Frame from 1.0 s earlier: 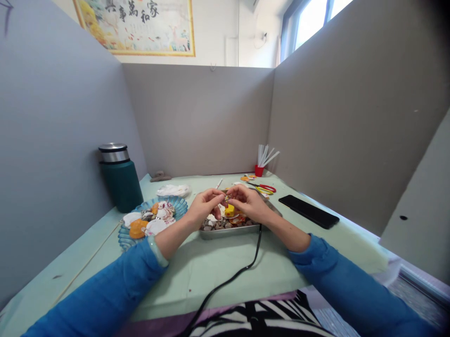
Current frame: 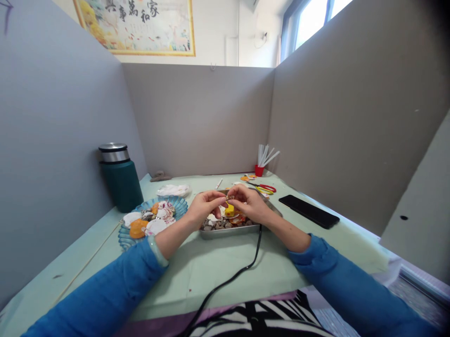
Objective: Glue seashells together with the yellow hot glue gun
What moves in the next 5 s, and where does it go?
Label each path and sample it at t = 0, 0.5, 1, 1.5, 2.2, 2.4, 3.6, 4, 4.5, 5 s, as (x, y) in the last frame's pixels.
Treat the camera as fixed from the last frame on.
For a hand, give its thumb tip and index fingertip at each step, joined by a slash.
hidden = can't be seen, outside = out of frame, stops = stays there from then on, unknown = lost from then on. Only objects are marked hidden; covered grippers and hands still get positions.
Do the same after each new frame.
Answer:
yellow hot glue gun: (231, 210) (231, 210) (231, 210) (231, 210) (234, 207) (235, 207) (237, 191) (239, 190) (239, 185) (240, 185)
small seashell craft piece: (226, 198) (227, 198) (225, 199) (217, 195) (219, 194) (217, 193) (213, 190) (214, 189) (225, 197) (226, 198)
left hand: (228, 199)/(227, 199) (228, 199)/(227, 197) (228, 199)/(225, 201) (221, 194)/(216, 195) (221, 195)/(218, 195) (221, 195)/(217, 195) (214, 190)/(212, 189) (213, 190)/(211, 189) (225, 197)/(222, 198) (227, 199)/(226, 200)
right hand: (230, 202)/(230, 198) (230, 200)/(231, 197) (229, 201)/(231, 197) (228, 201)/(228, 201) (239, 213)/(238, 201) (241, 218)/(238, 204) (238, 205)/(234, 201) (240, 204)/(235, 199) (233, 200)/(232, 196) (233, 201)/(235, 201)

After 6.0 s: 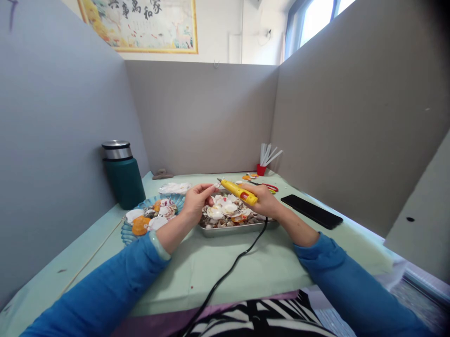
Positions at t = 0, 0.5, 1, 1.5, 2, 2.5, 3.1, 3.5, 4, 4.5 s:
yellow hot glue gun: (240, 192) (238, 196) (238, 197) (237, 199) (237, 199) (236, 199) (237, 197) (236, 199) (239, 205) hidden
right hand: (244, 201)/(238, 197) (245, 204)/(238, 201) (246, 204)/(237, 198) (246, 205)/(236, 199) (244, 206)/(236, 200) (246, 206)/(236, 200) (248, 204)/(237, 198) (246, 206)/(236, 200) (242, 214)/(244, 203) (224, 223)/(222, 225)

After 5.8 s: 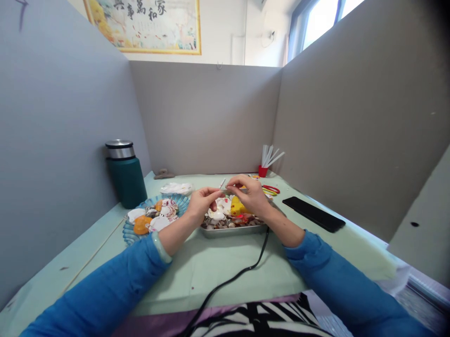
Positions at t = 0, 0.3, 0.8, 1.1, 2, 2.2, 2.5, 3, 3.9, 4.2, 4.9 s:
small seashell craft piece: (221, 192) (223, 192) (222, 192) (223, 192) (220, 189) (215, 185) stops
tiny brownish seashell: (226, 188) (225, 190) (224, 191) (224, 191) (221, 188) (216, 184) stops
left hand: (223, 192)/(221, 194) (222, 192)/(221, 194) (221, 191)/(221, 193) (222, 192)/(221, 193) (218, 188)/(217, 189) (213, 186)/(212, 187) stops
right hand: (230, 187)/(229, 189) (228, 190)/(228, 192) (228, 192)/(227, 194) (228, 193)/(228, 195) (228, 193)/(229, 188) (222, 209)/(223, 209) (223, 224)/(216, 228) (224, 209)/(220, 207) (221, 212)/(216, 214) (224, 206)/(219, 207) (223, 209)/(220, 211)

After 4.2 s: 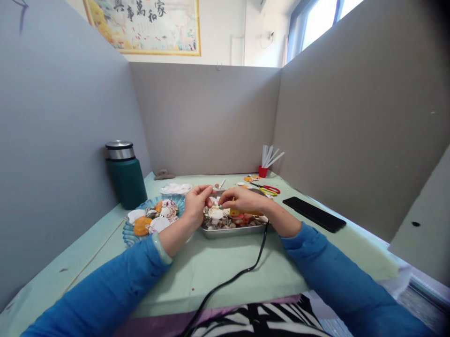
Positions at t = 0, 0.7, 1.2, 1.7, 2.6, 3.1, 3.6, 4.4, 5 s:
small seashell craft piece: (216, 186) (216, 186) (222, 190) (224, 192) (224, 193) (225, 194) (225, 194) (223, 193) (216, 187)
tiny pale seashell: hidden (219, 207) (225, 183) (225, 188) (224, 191) (226, 192) (226, 192) (224, 191) hidden
left hand: (214, 187)/(212, 189) (214, 187)/(212, 189) (222, 192)/(220, 193) (224, 193)/(224, 195) (224, 194)/(224, 195) (224, 194)/(225, 196) (224, 194)/(226, 196) (223, 194)/(223, 195) (216, 188)/(216, 188)
right hand: (224, 206)/(219, 207) (224, 209)/(220, 211) (230, 184)/(227, 182) (228, 190)/(226, 191) (227, 192)/(226, 193) (228, 194)/(227, 194) (228, 194)/(228, 193) (226, 191)/(224, 189) (224, 204)/(224, 207)

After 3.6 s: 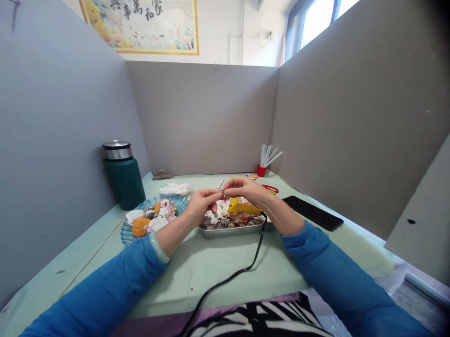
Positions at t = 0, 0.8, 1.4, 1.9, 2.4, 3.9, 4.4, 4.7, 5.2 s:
small seashell craft piece: (224, 194) (222, 193) (214, 187) (212, 185) (213, 186) (219, 189) stops
left hand: (223, 194)/(224, 196) (221, 193)/(222, 194) (215, 187)/(215, 187) (213, 186)/(212, 185) (214, 186)/(214, 186) (219, 191)/(221, 191) stops
right hand: (226, 194)/(226, 192) (224, 191)/(223, 189) (223, 203)/(222, 207) (213, 226)/(207, 232) (230, 197)/(224, 194) (224, 191)/(223, 187) stops

